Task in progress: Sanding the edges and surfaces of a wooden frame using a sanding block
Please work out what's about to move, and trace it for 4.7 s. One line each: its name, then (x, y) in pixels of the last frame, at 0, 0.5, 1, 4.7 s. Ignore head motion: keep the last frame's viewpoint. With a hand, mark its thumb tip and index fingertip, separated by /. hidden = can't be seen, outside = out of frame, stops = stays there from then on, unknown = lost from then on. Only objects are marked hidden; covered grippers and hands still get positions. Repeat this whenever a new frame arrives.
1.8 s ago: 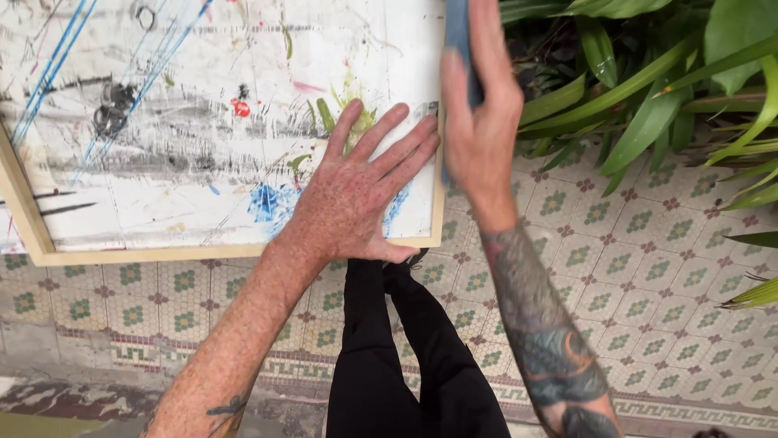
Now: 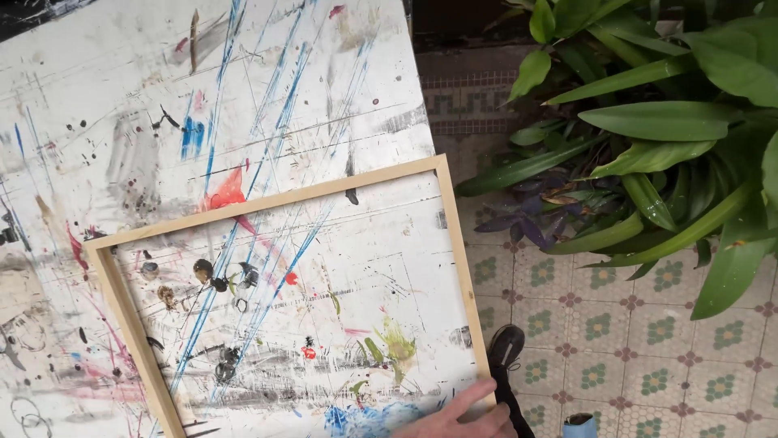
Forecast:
pale wooden frame: (298, 328) (359, 335) (308, 337) outside
left hand: (437, 406)/(505, 378) (387, 106)/(378, 30) (224, 404)/(160, 378) outside

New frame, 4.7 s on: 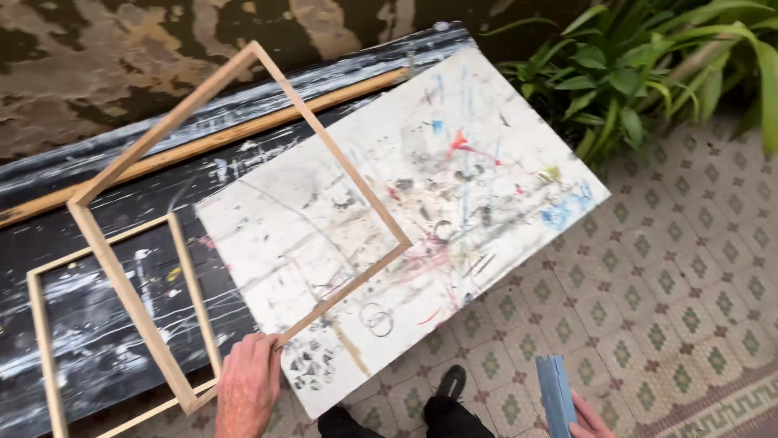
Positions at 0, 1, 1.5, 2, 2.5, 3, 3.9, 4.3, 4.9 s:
darker brown wooden frame: (237, 225) (452, 210) (452, 210) (452, 210) (452, 210) (437, 200) (441, 244) (443, 252) (441, 251)
blue sanding block: hidden (663, 254) (639, 240) (655, 267) (647, 262) (610, 257) (549, 241) (552, 227) (546, 230)
left hand: (279, 348)/(274, 335) (430, 362)/(406, 376) (391, 373)/(383, 376) (381, 360)/(370, 364) (392, 335)/(371, 349) (507, 279)/(503, 269) (524, 256)/(499, 235) stops

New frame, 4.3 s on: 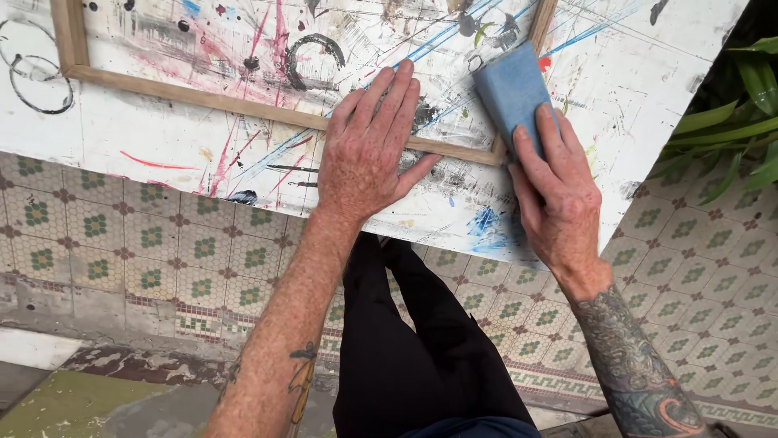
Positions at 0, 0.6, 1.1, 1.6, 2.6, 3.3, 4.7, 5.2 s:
darker brown wooden frame: (298, 49) (295, 42) (302, 30) (295, 22) (297, 37) (294, 20) (306, 26) (307, 27)
blue sanding block: (525, 124) (509, 122) (525, 145) (505, 165) (498, 125) (492, 171) (477, 136) (526, 135)
right hand: (507, 172)/(506, 137) (500, 168)/(500, 136) (496, 176)/(505, 145) (487, 187)/(495, 156) (483, 161)/(492, 129) (482, 189)/(488, 158) (470, 167)/(475, 137) (498, 164)/(503, 132)

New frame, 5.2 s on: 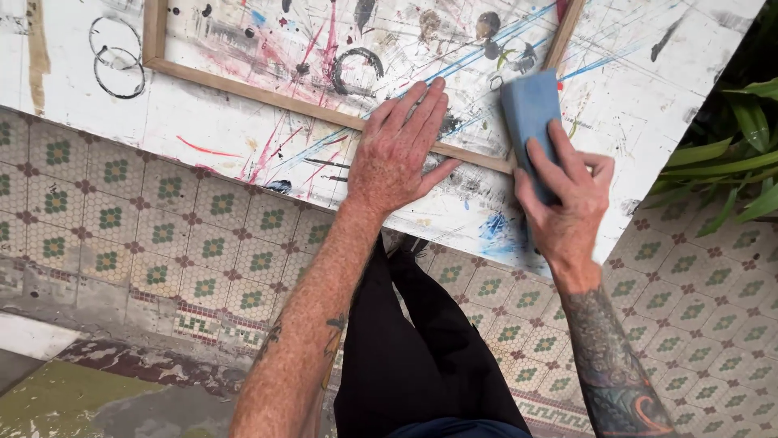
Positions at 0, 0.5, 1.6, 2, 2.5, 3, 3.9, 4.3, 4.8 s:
darker brown wooden frame: (353, 49) (344, 36) (353, 50) (347, 39) (354, 52) (357, 48) (346, 42) (337, 53) (347, 41)
blue sanding block: (540, 152) (507, 183) (508, 150) (506, 183) (511, 144) (543, 157) (523, 180) (518, 133) (532, 176)
right hand: (513, 176)/(520, 149) (493, 198)/(497, 172) (494, 173)/(505, 146) (494, 199)/(503, 172) (494, 172)/(507, 143) (508, 178)/(525, 148) (509, 197)/(516, 172) (495, 167)/(506, 138) (506, 187)/(515, 161)

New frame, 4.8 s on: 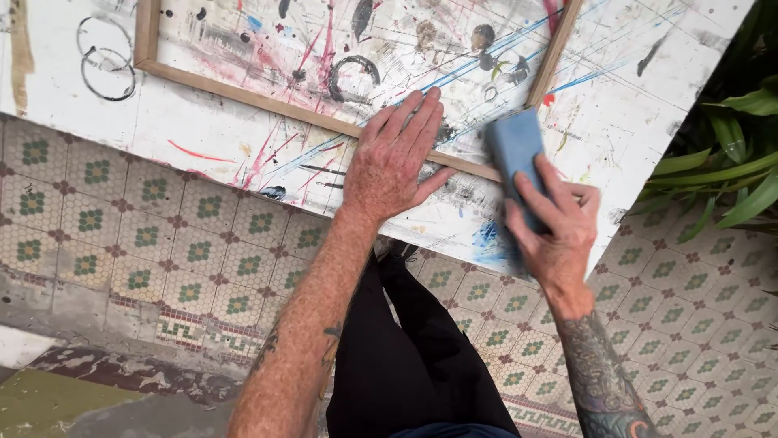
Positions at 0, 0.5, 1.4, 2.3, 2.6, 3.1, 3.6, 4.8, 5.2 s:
blue sanding block: (526, 186) (499, 176) (493, 176) (497, 177) (494, 176) (528, 152) (517, 184) (498, 190) (532, 171)
right hand: (500, 197)/(510, 171) (485, 194)/(498, 165) (483, 197)/(496, 168) (488, 195)/(494, 169) (486, 192)/(491, 166) (505, 181)/(515, 154) (497, 197)/(503, 171) (487, 204)/(492, 179) (507, 190)/(514, 166)

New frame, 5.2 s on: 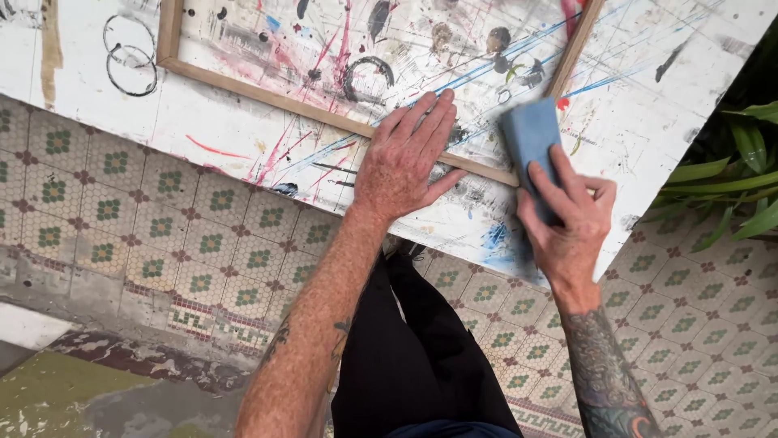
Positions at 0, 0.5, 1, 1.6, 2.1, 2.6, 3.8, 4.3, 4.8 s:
darker brown wooden frame: (367, 51) (355, 49) (354, 60) (355, 59) (355, 50) (351, 50) (362, 38) (393, 21) (393, 21)
blue sanding block: (540, 174) (497, 192) (519, 157) (521, 157) (539, 175) (502, 190) (500, 205) hidden hidden
left hand: (466, 170)/(453, 109) (462, 171)/(450, 110) (463, 170)/(452, 109) (462, 174)/(449, 109) (458, 168)/(447, 108) (459, 169)/(449, 108) (459, 171)/(449, 108) (472, 202)/(475, 179) (502, 197)/(517, 180)
right hand: (514, 192)/(521, 168) (491, 205)/(495, 181) (503, 185)/(510, 160) (503, 185)/(513, 159) (511, 196)/(516, 170) (494, 204)/(498, 182) (495, 225)/(504, 203) unknown

